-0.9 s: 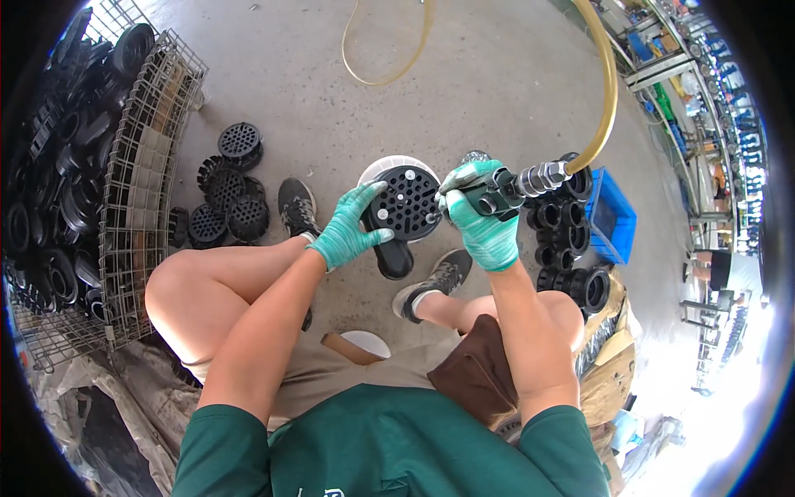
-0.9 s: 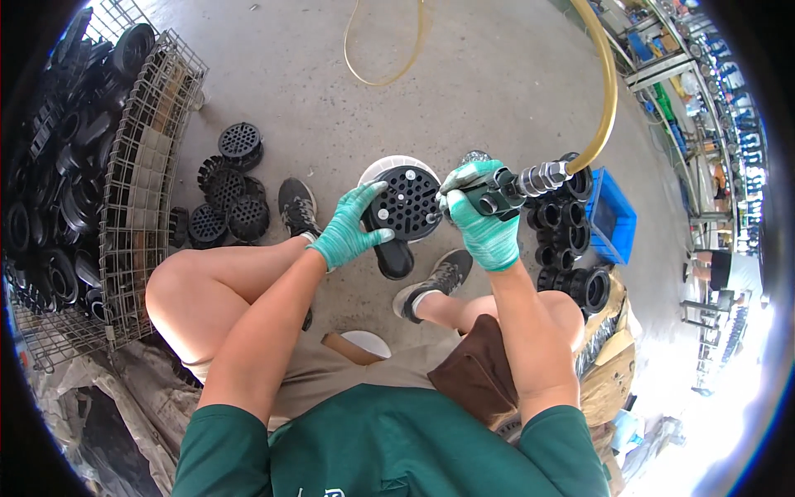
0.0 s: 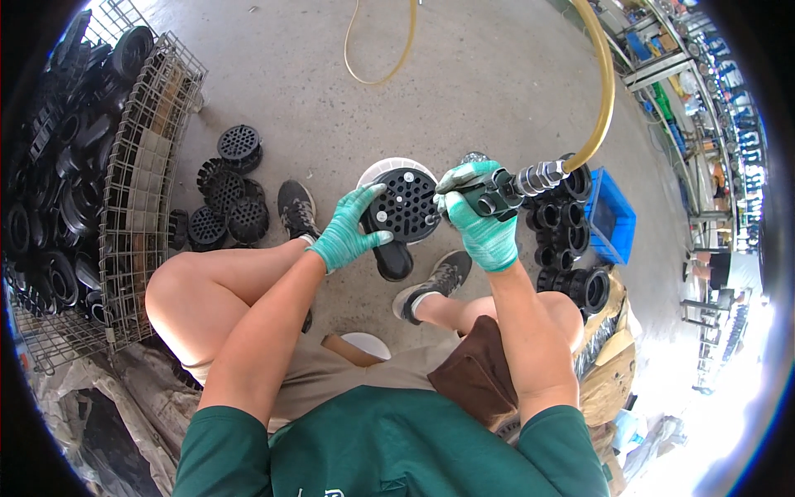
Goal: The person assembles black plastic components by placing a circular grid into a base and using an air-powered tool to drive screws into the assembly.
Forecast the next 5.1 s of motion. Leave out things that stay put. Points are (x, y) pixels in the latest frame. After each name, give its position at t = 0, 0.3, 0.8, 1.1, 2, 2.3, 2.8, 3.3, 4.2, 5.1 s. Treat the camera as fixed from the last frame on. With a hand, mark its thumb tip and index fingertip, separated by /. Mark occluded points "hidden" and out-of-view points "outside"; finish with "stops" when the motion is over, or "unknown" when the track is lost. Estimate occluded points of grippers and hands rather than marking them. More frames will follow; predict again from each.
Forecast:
air-powered screwdriver: (492, 195) (490, 194) (548, 175) (554, 177) (562, 182) (561, 180) (553, 176) (550, 175) (523, 201) (491, 197)
black plastic base with circular grid: (402, 209) (403, 208) (403, 209) (401, 209) (397, 210) (398, 210) (394, 208) (391, 207) (401, 209) (426, 204)
left hand: (390, 240)/(382, 185) (391, 241)/(383, 185) (421, 228)/(425, 211) (420, 224)/(424, 213) (394, 182)/(394, 168) (391, 179)/(388, 168) (368, 219)/(376, 199) (371, 202)/(377, 182) (377, 211)/(378, 197) (460, 242)/(452, 212)
right hand: (449, 196)/(459, 179) (448, 198)/(454, 178) (515, 164)/(524, 146) (523, 164)/(529, 148) (532, 168)/(544, 149) (530, 168)/(544, 148) (520, 168)/(531, 149) (520, 168)/(532, 150) (522, 181)/(516, 168) (462, 197)/(463, 189)

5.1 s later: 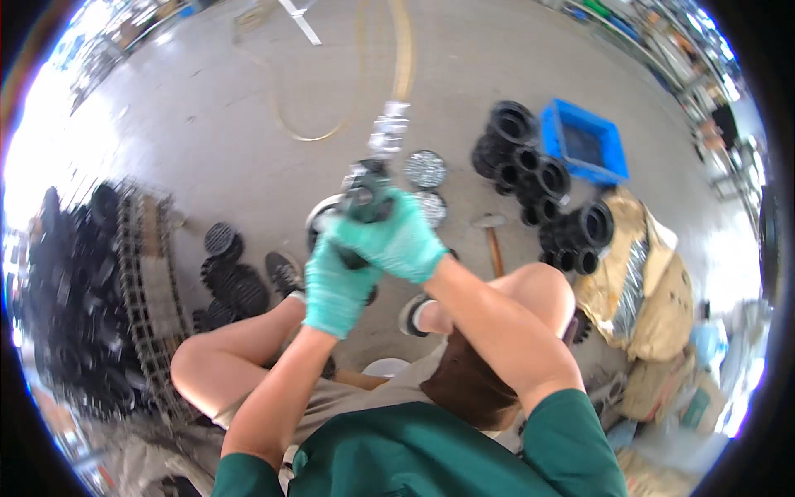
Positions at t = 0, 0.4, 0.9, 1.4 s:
air-powered screwdriver: (365, 205) (343, 213) (420, 177) (404, 234)
black plastic base with circular grid: (333, 236) (351, 278) (339, 240) (346, 246)
left hand: (380, 253)/(362, 231) (381, 263)/(370, 248) (341, 258)/(317, 213) (366, 273)/(357, 215)
right hand: (326, 223)/(341, 211) (324, 238)/(341, 230) (398, 176)/(408, 177) (393, 226)/(394, 229)

